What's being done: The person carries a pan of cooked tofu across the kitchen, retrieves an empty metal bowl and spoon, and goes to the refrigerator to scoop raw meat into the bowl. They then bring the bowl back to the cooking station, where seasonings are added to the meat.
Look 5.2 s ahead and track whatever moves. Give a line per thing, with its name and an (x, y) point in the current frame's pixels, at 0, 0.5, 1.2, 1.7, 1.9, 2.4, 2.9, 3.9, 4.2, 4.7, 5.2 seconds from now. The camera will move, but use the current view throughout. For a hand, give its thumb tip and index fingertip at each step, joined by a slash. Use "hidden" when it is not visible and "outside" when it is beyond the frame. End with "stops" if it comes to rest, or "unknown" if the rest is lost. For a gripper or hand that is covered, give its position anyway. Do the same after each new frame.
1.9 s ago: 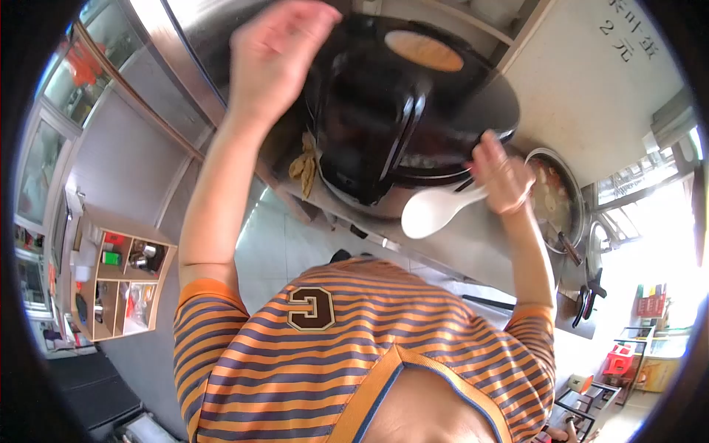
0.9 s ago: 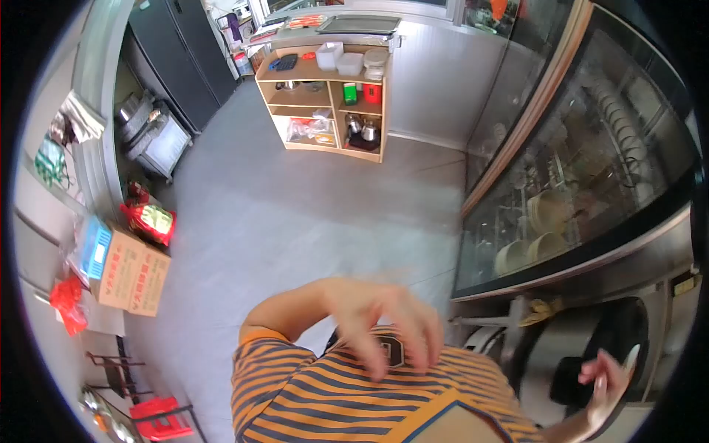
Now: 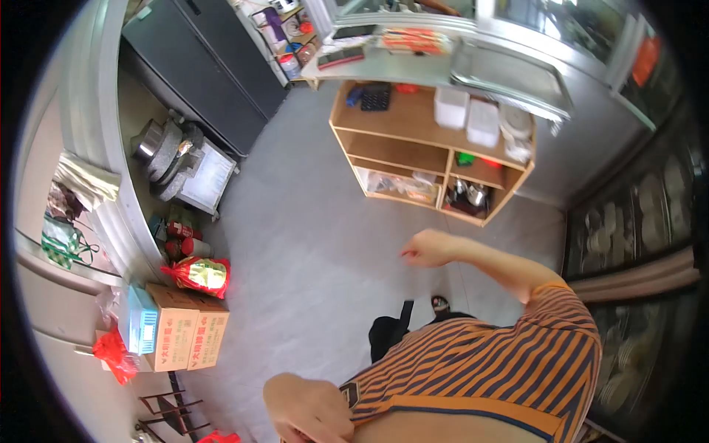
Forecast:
left hand: outside (167, 176)/(191, 156) (215, 60)/(221, 59) (284, 16)/(284, 17) (306, 27)/(304, 28) (341, 17)/(341, 18) outside outside (513, 5)/(514, 7) (549, 16)/(548, 16) (558, 19)/(559, 21)
right hand: (408, 262)/(405, 255) (292, 181)/(297, 182) (265, 82)/(267, 85) (321, 36)/(322, 39) (332, 12)/(334, 15) outside outside outside (558, 3)/(560, 6) (590, 22)/(595, 26) (593, 24)/(592, 24)

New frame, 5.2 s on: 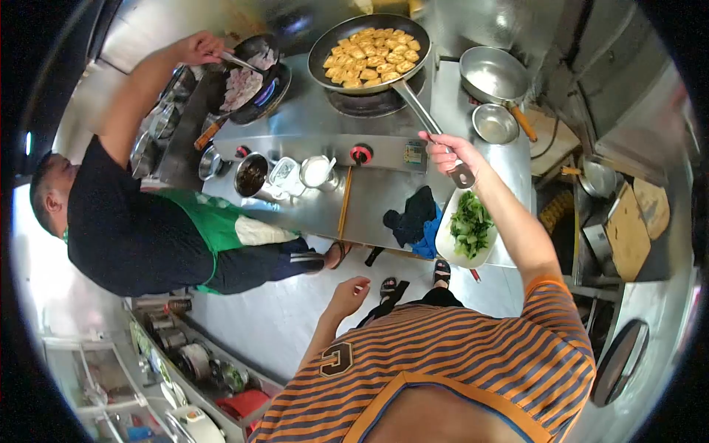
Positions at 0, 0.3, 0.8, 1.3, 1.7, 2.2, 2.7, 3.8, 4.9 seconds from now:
frying pan of tofu: (370, 55) (371, 56) (386, 155) (377, 368) (342, 389) (207, 396) (145, 330) (113, 219) (123, 173)
steel bowl of black fungus: (133, 167) (133, 167) (133, 167) (133, 167) (133, 167) (133, 167) (133, 167) (133, 167) (149, 127)
left hand: (369, 288)/(368, 281) (372, 293)/(370, 284) (391, 315)/(402, 309) (443, 430)/(444, 436) (426, 417)/(429, 422) (238, 406)/(242, 410) (162, 338)/(163, 341) (118, 239)/(118, 240) (124, 203)/(125, 202)
right hand: (437, 136)/(425, 135) (412, 141)/(416, 145) (422, 324)/(418, 316) outside outside/(434, 442) (244, 429)/(248, 430) (168, 354)/(167, 354) (122, 200)/(129, 197) (152, 133)/(158, 129)

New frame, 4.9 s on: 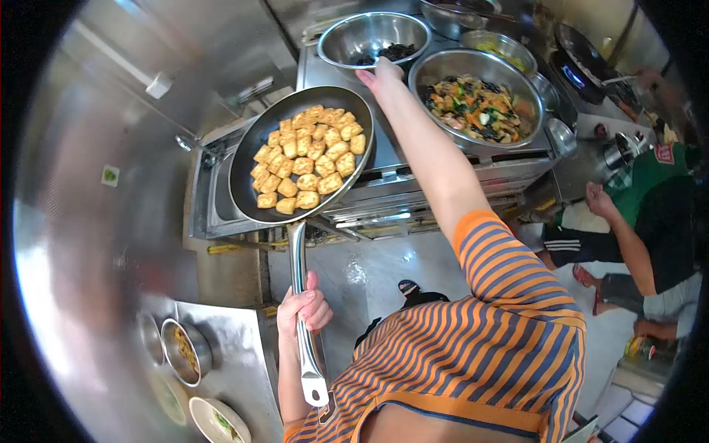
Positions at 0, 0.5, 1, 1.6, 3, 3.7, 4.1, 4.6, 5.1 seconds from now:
frying pan of tofu: (302, 156) (313, 123) (375, 149) hidden hidden hidden hidden hidden hidden
steel bowl of black fungus: (373, 42) outside (535, 341) outside (652, 362) (685, 289) (687, 275) hidden hidden
left hand: (311, 291)/(311, 285) (335, 236)/(330, 239) (342, 267)/(367, 266) outside unknown
right hand: (376, 60)/(382, 61) outside (522, 378)/(519, 381) outside (647, 376)/(646, 376) (686, 296)/(685, 294) (689, 280)/(686, 277) unknown

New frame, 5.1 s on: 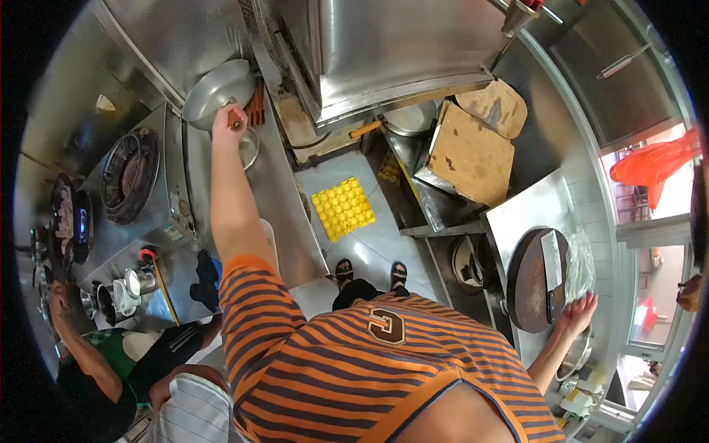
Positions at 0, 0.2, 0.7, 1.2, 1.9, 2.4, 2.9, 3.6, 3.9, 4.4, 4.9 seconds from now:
shallow metal saucepan with wooden handle: (219, 94) (185, 88) (279, 225) (389, 210) (216, 137) hidden hidden (229, 99) stops
deep metal saucepan with wire-wrapped wooden handle: (409, 117) (409, 117) (409, 117) (409, 117) (409, 117) (409, 117) (413, 110) (479, 177) (480, 162) (483, 128) (488, 147)
left hand: (233, 101)/(232, 107) (219, 138)/(217, 146) (353, 345)/(339, 334) (403, 319)/(398, 305) (243, 199)/(244, 199) (262, 100)/(266, 101) (282, 143)/(289, 145) (463, 243)/(454, 247) unknown
right hand: (596, 298)/(590, 292) (606, 226)/(598, 225) (583, 51)/(569, 38) (587, 53)/(582, 33) (410, 174)/(405, 178) (385, 153)/(382, 153) (370, 132)/(368, 134) (552, 220)/(545, 217) unknown

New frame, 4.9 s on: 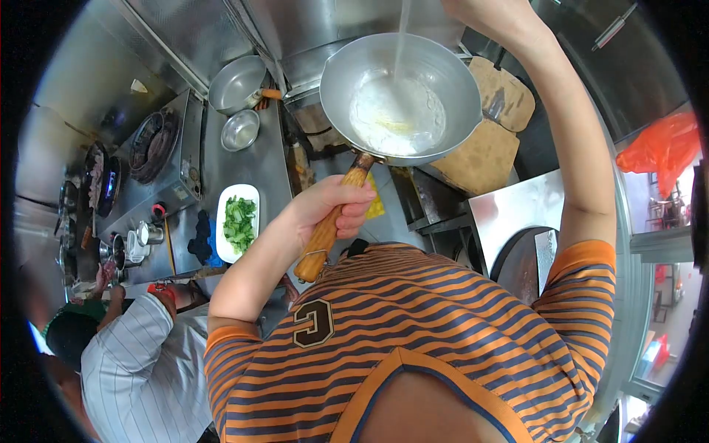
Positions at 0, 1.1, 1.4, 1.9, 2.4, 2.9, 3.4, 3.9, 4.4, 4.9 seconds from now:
deep metal saucepan with wire-wrapped wooden handle: (401, 99) (378, 124) (384, 128) (389, 130) (384, 132) (383, 127) (381, 104) (385, 121) (384, 127) hidden
left hand: (374, 191)/(359, 196) (375, 206)/(357, 213) (380, 210)/(359, 215) (379, 209)/(362, 216) (374, 206)/(361, 211) (372, 203)/(356, 210) (368, 187)/(343, 205) (374, 195)/(349, 213) (373, 196)/(351, 212) unknown

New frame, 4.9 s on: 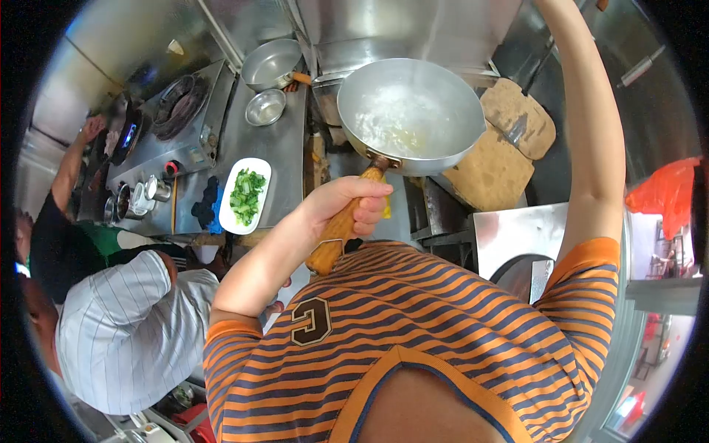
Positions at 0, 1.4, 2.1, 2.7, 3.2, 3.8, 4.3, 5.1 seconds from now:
deep metal saucepan with wire-wrapped wooden handle: hidden (142, 97) (148, 93) (151, 93) (151, 93) (151, 93) (151, 93) (158, 91)

